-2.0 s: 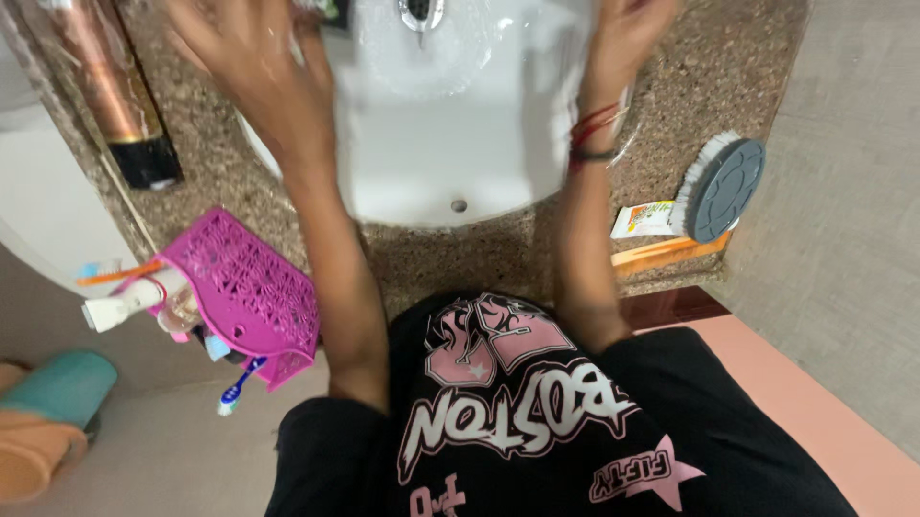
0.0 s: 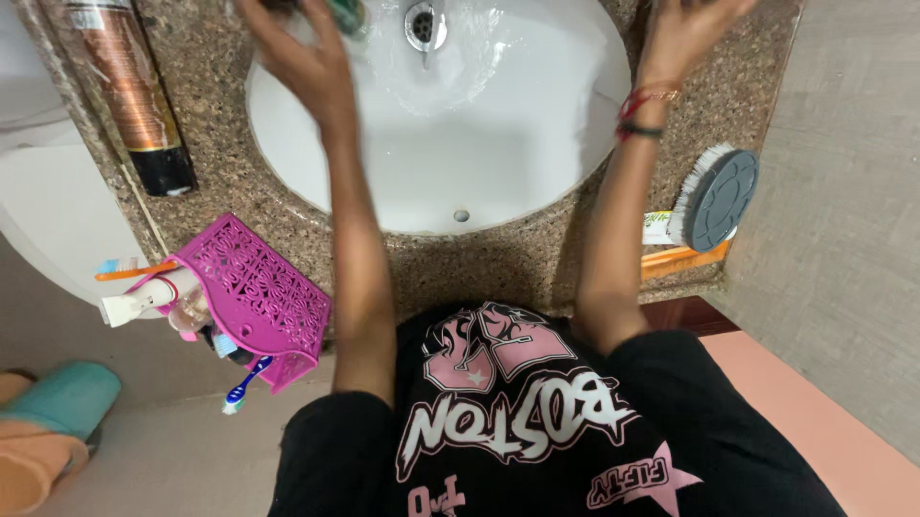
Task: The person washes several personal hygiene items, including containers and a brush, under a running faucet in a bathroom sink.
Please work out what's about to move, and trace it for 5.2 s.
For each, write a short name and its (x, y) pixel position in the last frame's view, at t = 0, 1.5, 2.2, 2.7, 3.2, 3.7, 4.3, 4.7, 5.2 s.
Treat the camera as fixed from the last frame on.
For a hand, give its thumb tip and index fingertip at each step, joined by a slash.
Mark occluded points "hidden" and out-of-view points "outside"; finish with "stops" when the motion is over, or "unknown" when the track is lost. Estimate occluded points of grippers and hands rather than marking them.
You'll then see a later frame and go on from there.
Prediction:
dark green bottle: (336, 13) (416, 33) (459, 23) (417, 23) hidden hidden hidden hidden hidden
copper-gold spray can with black cap: (132, 93) (132, 93) (132, 93) (132, 93) (132, 93) (199, 67) (419, 33) (457, 68) (445, 69)
left hand: outside (385, 17)/(405, 20) (422, 3)/(423, 27) (433, 21)/(406, 19) (195, 35)/(138, 25) (223, 89)/(159, 40) (430, 42)/(413, 22) (469, 45)/(457, 27) (451, 37)/(450, 49)

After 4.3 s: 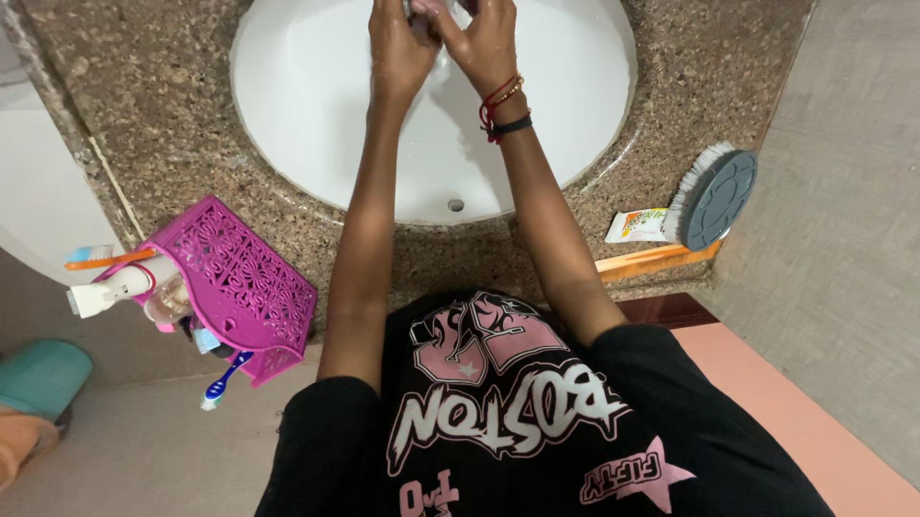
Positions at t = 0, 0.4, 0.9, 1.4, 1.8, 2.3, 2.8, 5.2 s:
copper-gold spray can with black cap: (424, 9) (461, 50) (446, 50) (440, 20) (455, 23) (455, 47) (454, 75) outside
left hand: (433, 19)/outside (473, 24)/(461, 4) (454, 14)/(453, 27) (459, 33)/(454, 8) (453, 12)/(447, 12) (476, 7)/(464, 16) outside outside
right hand: (429, 3)/outside outside/(468, 0) (478, 22)/(452, 17) (423, 35)/(438, 37) (444, 14)/(440, 30) (466, 6)/(449, 12) (459, 63)/(418, 35) (637, 28)/(665, 4)

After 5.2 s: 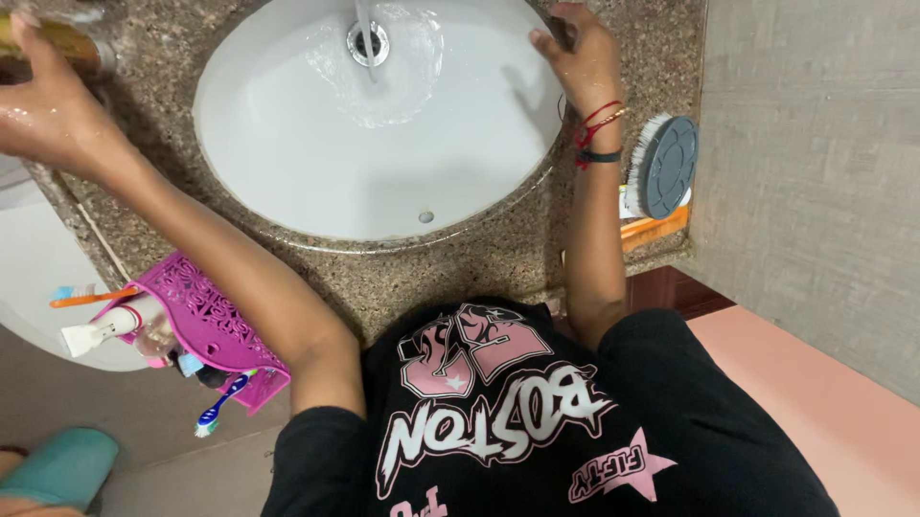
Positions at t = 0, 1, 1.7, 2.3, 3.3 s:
grey scrub brush with white bristles: (664, 167) (661, 158) (648, 168) (648, 168) (612, 124)
orange comb: (651, 230) (651, 230) (651, 230) (600, 233) (533, 149)
left hand: (51, 35)/outside (347, 49)/(332, 22) (362, 98)/(353, 73) (426, 137)/(427, 117) (484, 163)/(481, 141)
right hand: (536, 36)/(558, 11) (647, 173)/(694, 148) (615, 212)/(664, 194) (586, 216)/(653, 211) (561, 133)/(589, 103)

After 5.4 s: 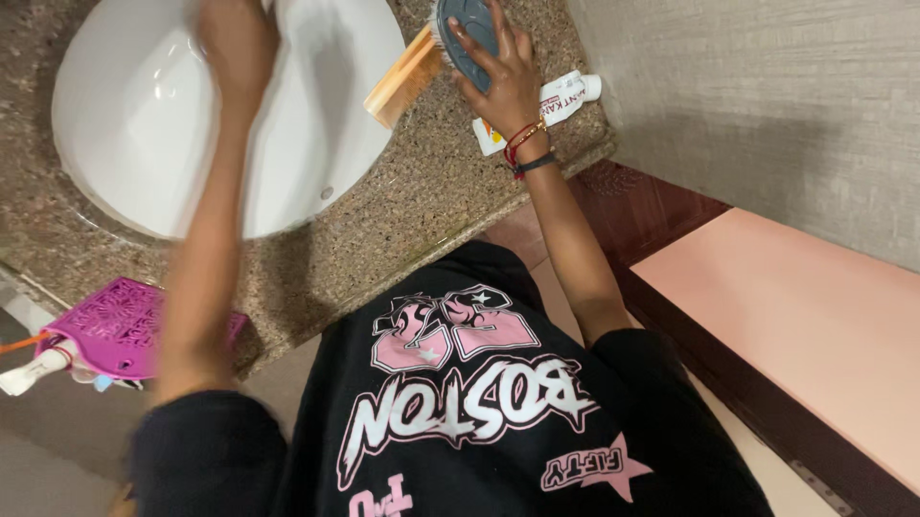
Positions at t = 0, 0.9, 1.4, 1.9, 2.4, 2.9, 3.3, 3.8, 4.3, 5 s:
grey scrub brush with white bristles: (467, 37) (499, 20) (470, 61) (482, 74) (449, 118) (469, 88) (457, 117) (487, 67) (521, 37) (447, 117)
orange comb: (404, 76) (423, 55) (439, 48) (440, 51) (460, 36) (454, 46) (474, 45) (454, 46) (445, 61) (467, 38)
right hand: (455, 72)/(451, 26) (476, 50)/(474, 1) (454, 85)/(459, 36) (473, 79)/(468, 36) (458, 112)/(448, 65) (473, 94)/(458, 58) (464, 124)/(457, 85) (482, 89)/(472, 45) (488, 50)/outside (456, 122)/(453, 72)

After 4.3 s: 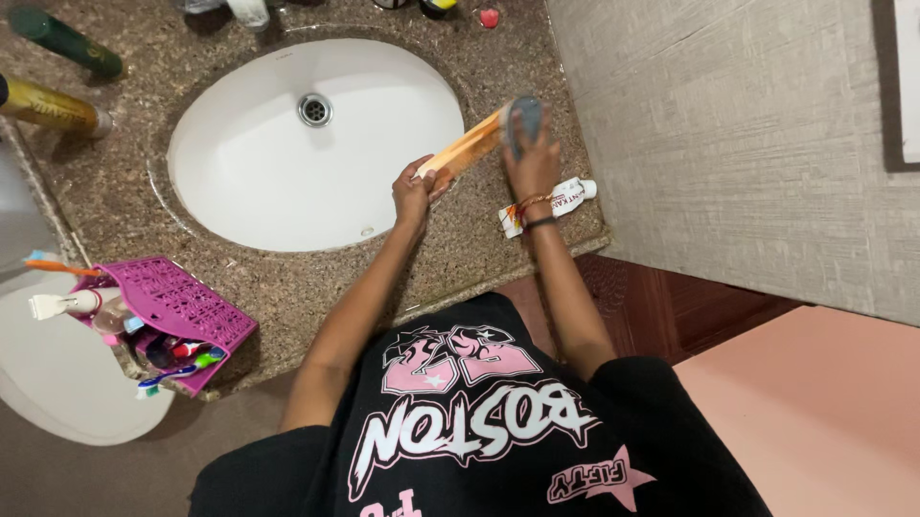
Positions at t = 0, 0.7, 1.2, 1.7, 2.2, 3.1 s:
grey scrub brush with white bristles: (523, 125) (469, 172) (525, 170) (529, 157) (542, 152) (543, 148)
orange comb: (469, 148) (485, 140) (465, 166) (471, 176) (478, 178) (481, 174)
left hand: (431, 171)/(432, 157) (439, 174)/(436, 160) (431, 194)/(443, 177) (444, 183)/(440, 173) (448, 188)/(446, 179) (452, 185)/(448, 175)
right hand: (499, 148)/(504, 114) (469, 194)/(473, 156) (510, 182)/(530, 157) (505, 169)/(512, 148) (512, 164)/(520, 143) (519, 160)/(525, 141)

